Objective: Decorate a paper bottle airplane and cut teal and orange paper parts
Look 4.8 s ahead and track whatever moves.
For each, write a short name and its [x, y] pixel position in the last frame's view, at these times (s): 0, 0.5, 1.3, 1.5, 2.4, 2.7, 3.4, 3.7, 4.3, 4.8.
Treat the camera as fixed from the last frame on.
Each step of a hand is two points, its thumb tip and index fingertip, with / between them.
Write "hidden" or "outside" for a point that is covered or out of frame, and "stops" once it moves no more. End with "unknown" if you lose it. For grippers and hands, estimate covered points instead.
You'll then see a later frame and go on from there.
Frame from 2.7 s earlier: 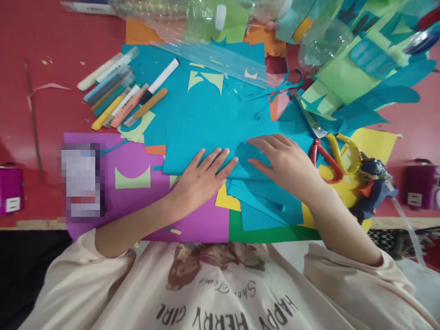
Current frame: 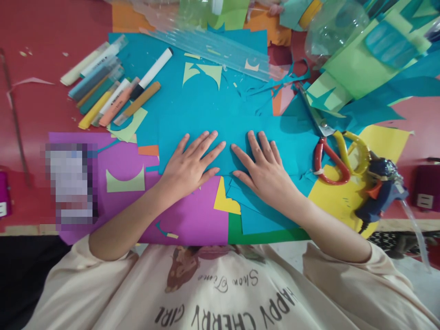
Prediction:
left hand: [217, 167]/[224, 143] [217, 166]/[225, 142] [214, 163]/[213, 134] [214, 163]/[214, 134] unknown

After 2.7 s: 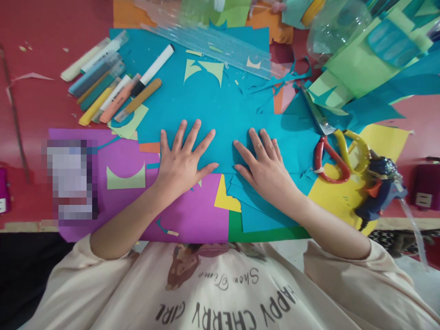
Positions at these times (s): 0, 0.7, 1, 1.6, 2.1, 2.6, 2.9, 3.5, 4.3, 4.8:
left hand: [216, 163]/[214, 131] [216, 163]/[212, 131] [217, 163]/[213, 131] [216, 163]/[212, 131] [218, 165]/[228, 151] [224, 167]/[227, 149] [222, 167]/[224, 143] [206, 167]/[208, 132] [184, 168]/[168, 130] [175, 171]/[152, 133]
right hand: [233, 167]/[232, 144] [233, 166]/[231, 143] [233, 166]/[231, 143] [234, 166]/[231, 143] [233, 165]/[231, 142] [227, 171]/[232, 142] [237, 169]/[238, 136] [248, 168]/[248, 131] [272, 168]/[274, 126] [281, 166]/[285, 127]

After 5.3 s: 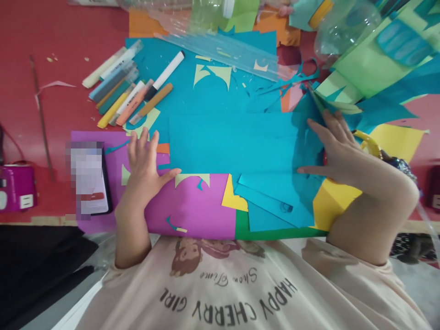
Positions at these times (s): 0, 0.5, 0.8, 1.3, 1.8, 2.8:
large creased teal paper sheet: [241, 144] [241, 143] [240, 145] [243, 144] [245, 118] [234, 116]
left hand: [184, 169]/[160, 129] [175, 172]/[151, 134] [173, 171]/[170, 147] [172, 167]/[174, 151] [163, 162]/[151, 136] [217, 136]/[200, 94]
right hand: [296, 164]/[306, 123] [295, 166]/[297, 124] [294, 160]/[295, 122] [306, 138]/[310, 120] [304, 137]/[310, 124] unknown

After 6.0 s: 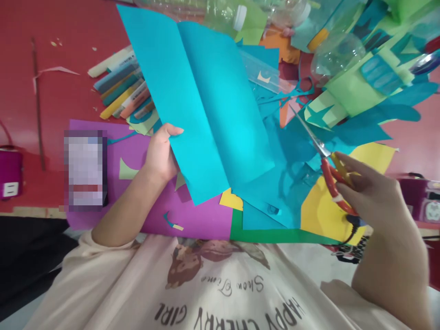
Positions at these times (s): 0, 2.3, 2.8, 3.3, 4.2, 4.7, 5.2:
large creased teal paper sheet: [204, 106] [157, 76] [158, 76] [158, 76] [159, 75] [167, 79] [178, 81]
red and yellow handled scissors: [330, 163] hidden hidden [285, 198] [281, 202] [279, 203] [278, 203]
left hand: [186, 130]/[192, 117] [169, 127]/[170, 95] [166, 130]/[167, 97] [166, 129]/[169, 99] [168, 131]/[170, 98] [172, 134]/[175, 103] [176, 137]/[184, 114]

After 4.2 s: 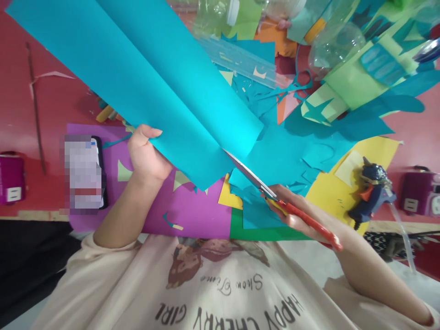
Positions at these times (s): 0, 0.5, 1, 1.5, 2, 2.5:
large creased teal paper sheet: [149, 76] [158, 80] [169, 82] [168, 82] [169, 83] [182, 88]
left hand: [162, 133]/[163, 99] [166, 135]/[168, 104] [171, 139]/[178, 114] [171, 140]/[180, 112] [171, 142]/[176, 113] [183, 143]/[188, 115]

